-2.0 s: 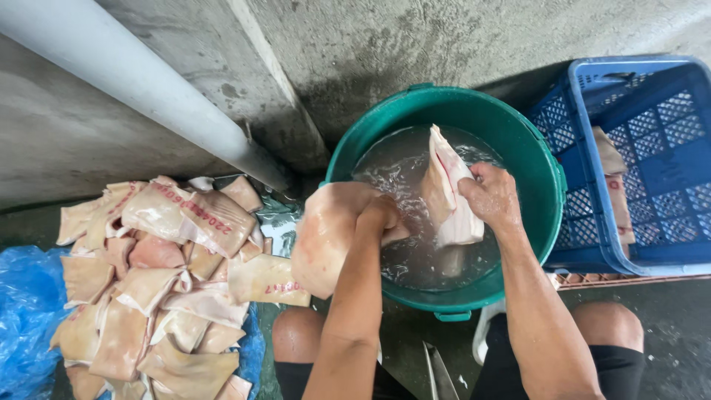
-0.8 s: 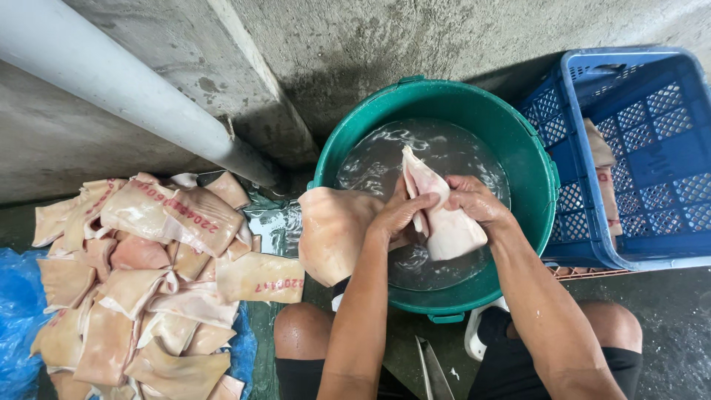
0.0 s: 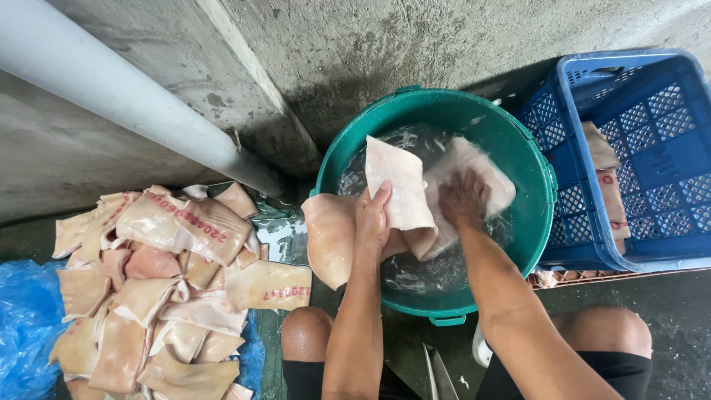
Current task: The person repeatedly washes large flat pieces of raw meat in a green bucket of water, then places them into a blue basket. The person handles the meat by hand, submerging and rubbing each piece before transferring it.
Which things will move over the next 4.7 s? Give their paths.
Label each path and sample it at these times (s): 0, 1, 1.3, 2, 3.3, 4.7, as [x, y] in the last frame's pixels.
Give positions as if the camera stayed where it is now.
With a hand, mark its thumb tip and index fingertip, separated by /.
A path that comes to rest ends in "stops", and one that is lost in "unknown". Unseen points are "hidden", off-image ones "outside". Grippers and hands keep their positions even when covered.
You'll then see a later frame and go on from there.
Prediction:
red-stamped pork skin slab: [417, 200] [413, 185] [392, 178] [441, 186] [416, 193] [408, 194]
left hand: [386, 185]/[389, 175] [406, 193]/[407, 190] [385, 180]/[386, 169] [409, 186]/[410, 204] [392, 191]/[392, 189] [389, 199]/[393, 201]
right hand: [438, 187]/[456, 173] [410, 188]/[405, 197] [407, 202]/[401, 188] [445, 158]/[447, 153] [422, 225]/[419, 190] [430, 182]/[432, 171]

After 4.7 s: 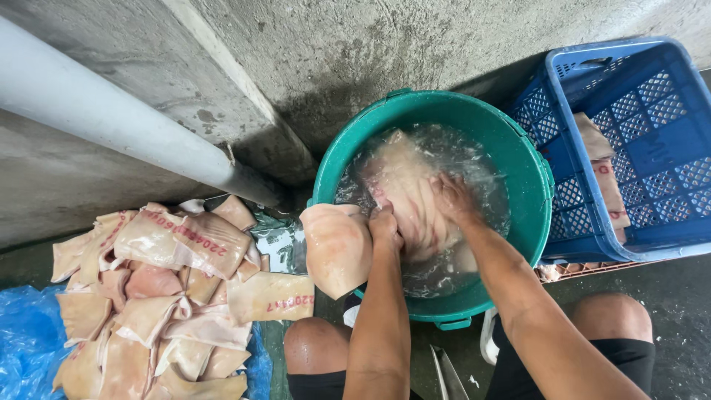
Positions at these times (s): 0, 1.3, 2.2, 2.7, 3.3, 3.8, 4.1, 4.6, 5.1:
red-stamped pork skin slab: [409, 198] [444, 195] [425, 209] [387, 174] [413, 207] [431, 174] [429, 184] [431, 190] [438, 193]
left hand: [390, 203]/[394, 205] [396, 186]/[411, 193] [412, 209]/[396, 215] [395, 189]/[395, 188] [411, 199]/[412, 192] [420, 219]/[398, 196] [420, 211]/[383, 195] [425, 205]/[412, 189] [433, 208]/[423, 192]
right hand: [430, 185]/[432, 173] [462, 173]/[446, 158] [421, 177]/[432, 167] [421, 238]/[408, 222] [432, 163]/[432, 175] [460, 158]/[455, 141] [457, 163]/[444, 159] [324, 253]/[354, 210] [317, 257]/[334, 227]

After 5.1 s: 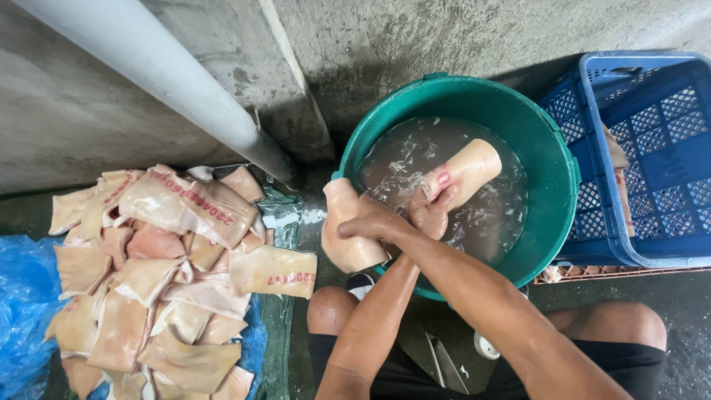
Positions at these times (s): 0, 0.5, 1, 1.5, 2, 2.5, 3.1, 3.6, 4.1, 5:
pinkish pork skin slab: [348, 228] [359, 200] [500, 167] [466, 182] [438, 190] [436, 192] [451, 188] [464, 183] [484, 178] [504, 175]
red-stamped pork skin slab: [461, 174] [466, 164] [384, 188] [434, 139] [435, 147] [441, 146] [458, 148] [468, 144] [483, 139] [499, 138]
left hand: [455, 188]/[446, 172] [446, 188]/[433, 174] [428, 170]/[421, 153] [427, 162]/[428, 142] [430, 173]/[430, 147] [413, 184]/[412, 158] [457, 189]/[431, 148] [473, 182]/[444, 141] [472, 171]/[456, 140] [501, 175]/[477, 146]
right hand: [341, 223]/[356, 198] [371, 204]/[371, 174] [580, 190]/[537, 135] [520, 178]/[482, 157] [476, 182]/[456, 126] [474, 183]/[471, 153] [483, 187]/[485, 167] [478, 193]/[473, 164] [505, 176]/[512, 155] [500, 183]/[490, 152]

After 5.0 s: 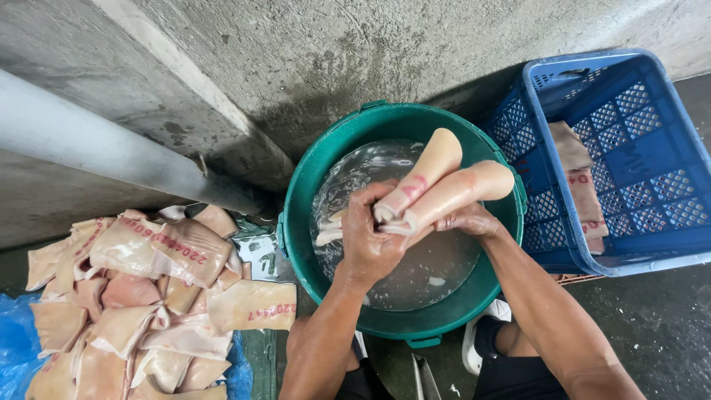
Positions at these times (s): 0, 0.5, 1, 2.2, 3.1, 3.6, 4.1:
pinkish pork skin slab: [450, 198] [422, 199] [413, 197] [441, 196] outside outside [586, 208]
red-stamped pork skin slab: [422, 172] [387, 131] [352, 171] [400, 130] outside outside [612, 162]
left hand: [417, 216]/[386, 191] [420, 159]/[379, 131] [388, 216]/[376, 173] [404, 213]/[393, 173] [656, 125]/outside [661, 164]/[708, 134] [568, 187]/[572, 173]
right hand: [436, 213]/[426, 179] [436, 202]/[422, 182] [439, 192]/[432, 169] [451, 207]/[447, 181] [699, 175]/outside [668, 215]/[695, 204] [599, 224]/[614, 217]

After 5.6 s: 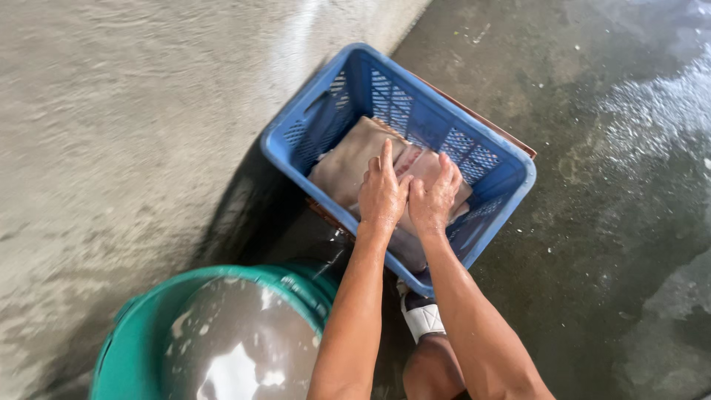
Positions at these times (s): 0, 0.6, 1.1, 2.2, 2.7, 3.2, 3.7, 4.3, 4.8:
pork skin slab with red spot: hidden hidden hidden outside [248, 380] outside [256, 369] [269, 351] [293, 359]
left hand: [410, 179]/[385, 139] [221, 356]/[163, 342] outside outside outside/[208, 393] outside/[198, 389] outside/[234, 374] [237, 362]/[259, 351] [263, 370]/[259, 357]
right hand: [418, 181]/[444, 155] [232, 341]/[219, 305] [264, 367]/[254, 326] [227, 383]/[190, 356] [266, 341]/[271, 324] outside/[204, 399] [244, 347]/[246, 328] [242, 392]/[224, 373] [226, 398]/[221, 366]

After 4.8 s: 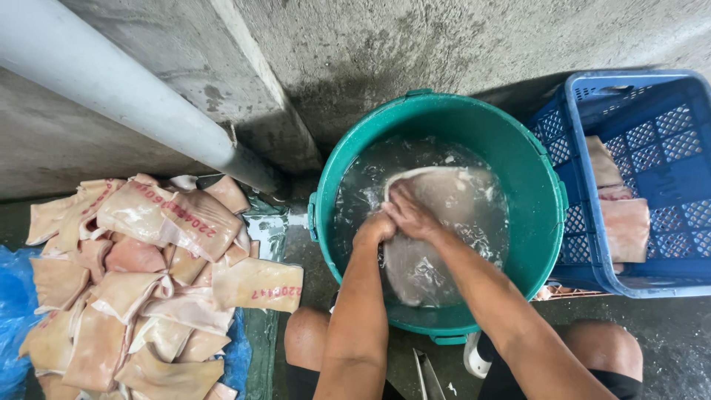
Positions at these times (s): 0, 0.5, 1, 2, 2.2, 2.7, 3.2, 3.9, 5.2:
pork skin slab with red spot: [433, 228] [412, 223] [426, 231] [417, 209] [432, 209] [408, 200] [408, 201] [405, 216] [402, 207]
left hand: [398, 216]/[394, 208] [399, 202]/[396, 209] [429, 233]/[426, 222] [386, 187]/[412, 199] [362, 174]/[402, 178] [399, 201]/[388, 206] [402, 187]/[395, 178] [397, 205]/[380, 207] [343, 179]/[377, 179]
right hand: [384, 202]/[387, 183] [392, 187]/[397, 170] [424, 181]/[425, 182] [414, 204]/[416, 193] [439, 177]/[432, 170] [428, 195]/[435, 201] [414, 173]/[414, 161] [418, 212]/[419, 206] [425, 192]/[408, 190]

